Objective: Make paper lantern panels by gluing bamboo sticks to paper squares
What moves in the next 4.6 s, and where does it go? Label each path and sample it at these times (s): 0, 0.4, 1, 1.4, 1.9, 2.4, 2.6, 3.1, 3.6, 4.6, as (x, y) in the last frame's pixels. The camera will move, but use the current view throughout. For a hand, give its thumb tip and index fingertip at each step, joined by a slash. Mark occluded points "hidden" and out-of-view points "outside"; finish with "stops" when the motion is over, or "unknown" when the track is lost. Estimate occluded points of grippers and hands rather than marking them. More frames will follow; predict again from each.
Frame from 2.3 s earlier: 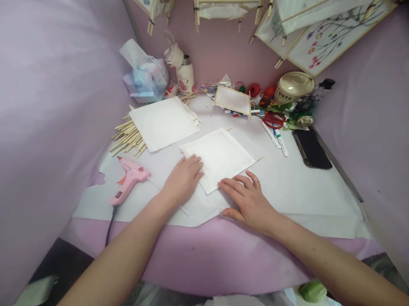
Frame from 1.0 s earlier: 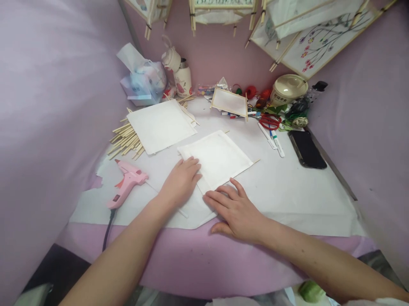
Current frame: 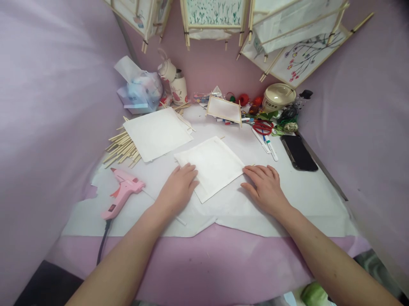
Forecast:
white paper panel with bamboo sticks: (210, 167) (211, 167) (209, 168) (209, 167) (210, 168) (211, 164) (211, 163) (228, 175) (225, 180) (227, 174)
left hand: (196, 181)/(198, 174) (215, 191)/(220, 182) (212, 202)/(214, 192) (204, 210)/(211, 195) (205, 216)/(207, 197) (180, 168)/(184, 153) (183, 159)/(187, 150) (219, 209)/(220, 192) (262, 247)/(271, 236) (219, 210)/(214, 182)
right hand: (243, 182)/(242, 171) (234, 194)/(227, 185) (243, 184)/(235, 176) (246, 181)/(240, 171) (246, 181)/(241, 172) (243, 199)/(238, 183) (232, 202)/(233, 182) (258, 180)/(256, 168) (242, 161)/(236, 157) (250, 160)/(244, 153)

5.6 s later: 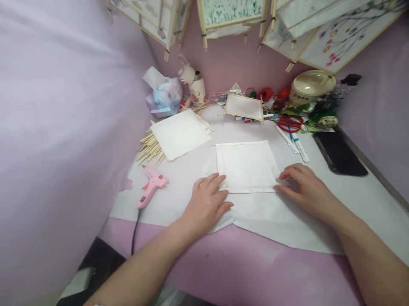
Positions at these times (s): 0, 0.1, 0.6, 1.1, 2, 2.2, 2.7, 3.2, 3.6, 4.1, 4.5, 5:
pink hot glue gun: (153, 184) (153, 184) (151, 185) (197, 177) (262, 185) (263, 185) (264, 185) (264, 184) (259, 185) (254, 186) (250, 186) (242, 186)
left hand: (227, 200)/(225, 193) (205, 192)/(205, 182) (152, 190)/(149, 186) (204, 185)/(208, 190) (271, 191)/(264, 205) (274, 191)/(265, 206) (274, 191)/(265, 207) (274, 191)/(263, 208) (269, 192)/(259, 210) (264, 192)/(254, 209) (259, 193)/(250, 211) (252, 193)/(244, 212)
right hand: (279, 185)/(281, 181) (281, 182)/(284, 177) (285, 178)/(284, 172) (290, 187)/(284, 180) (292, 183)/(291, 184) stops

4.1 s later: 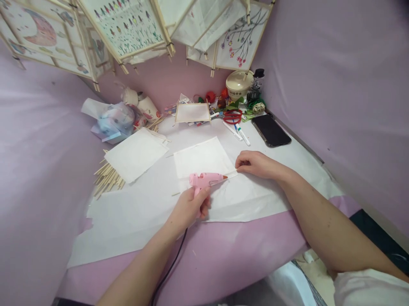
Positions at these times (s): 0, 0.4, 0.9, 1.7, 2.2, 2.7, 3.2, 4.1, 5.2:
pink hot glue gun: (203, 183) (200, 184) (192, 187) (184, 192) (187, 190) (190, 187) (181, 193) (167, 200) (153, 208)
left hand: (210, 186)/(208, 204) (207, 188)/(205, 207) (201, 190)/(200, 209) (193, 196)/(190, 215) (197, 192)/(201, 207) (200, 190)/(197, 210) (191, 196)/(190, 214) (179, 202)/(178, 221) (164, 209)/(163, 228)

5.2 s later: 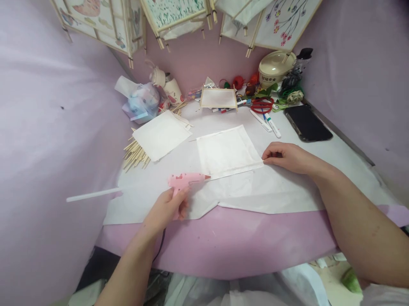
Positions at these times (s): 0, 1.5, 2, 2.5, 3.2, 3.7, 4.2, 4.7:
pink hot glue gun: (182, 184) (185, 183) (181, 184) (182, 187) (150, 190) (135, 190) stops
left hand: (189, 187)/(186, 205) (191, 188)/(187, 205) (187, 189)/(183, 208) (188, 193)/(183, 215) (157, 197)/(158, 200) (141, 195)/(133, 192) (199, 176)/(200, 176) (197, 175)/(199, 180)
right hand: (263, 160)/(265, 162) (263, 161)/(265, 162) (262, 161)/(265, 162) (262, 161)/(265, 162) (263, 162)/(265, 163) (263, 162)/(265, 161) (264, 158)/(266, 160) (259, 176)/(254, 169)

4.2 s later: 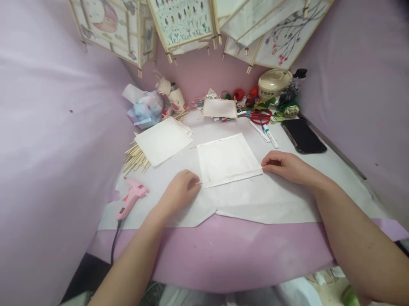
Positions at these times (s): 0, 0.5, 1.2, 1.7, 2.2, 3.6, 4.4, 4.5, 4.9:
left hand: (199, 183)/(200, 183) (197, 182)/(199, 187) (202, 189)/(203, 195) (203, 190)/(205, 197) (204, 190)/(207, 198) (245, 228)/(235, 192) (243, 223)/(234, 191) stops
right hand: (263, 168)/(264, 169) (257, 185)/(253, 178) (239, 197)/(232, 181) (237, 196)/(231, 181) (235, 197)/(231, 179) (231, 200)/(230, 178) (252, 198)/(252, 176) (251, 197)/(251, 175) (250, 193)/(252, 174)

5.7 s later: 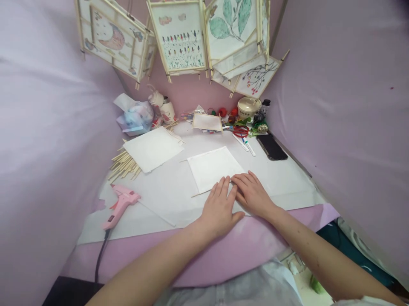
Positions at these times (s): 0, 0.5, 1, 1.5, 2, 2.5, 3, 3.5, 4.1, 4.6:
white paper panel with bamboo sticks: (215, 168) (213, 170) (213, 171) (221, 176) (217, 171) (218, 172) (219, 171) (219, 171) (218, 171) (217, 178)
left hand: (241, 213)/(234, 187) (231, 218)/(219, 190) (225, 218)/(213, 192) (216, 199)/(206, 185) (204, 182)/(201, 174) (203, 184)/(200, 173) (208, 167)/(202, 157) (219, 182)/(205, 167) (189, 230)/(185, 210) (183, 231)/(187, 226)
right hand: (234, 190)/(229, 180) (237, 190)/(236, 177) (239, 189)/(237, 180) (249, 171)/(244, 163) (236, 167)/(231, 165) (241, 166)/(236, 168) (241, 167)/(235, 168) (240, 167)/(234, 168) (240, 167)/(235, 168) (208, 167)/(206, 160)

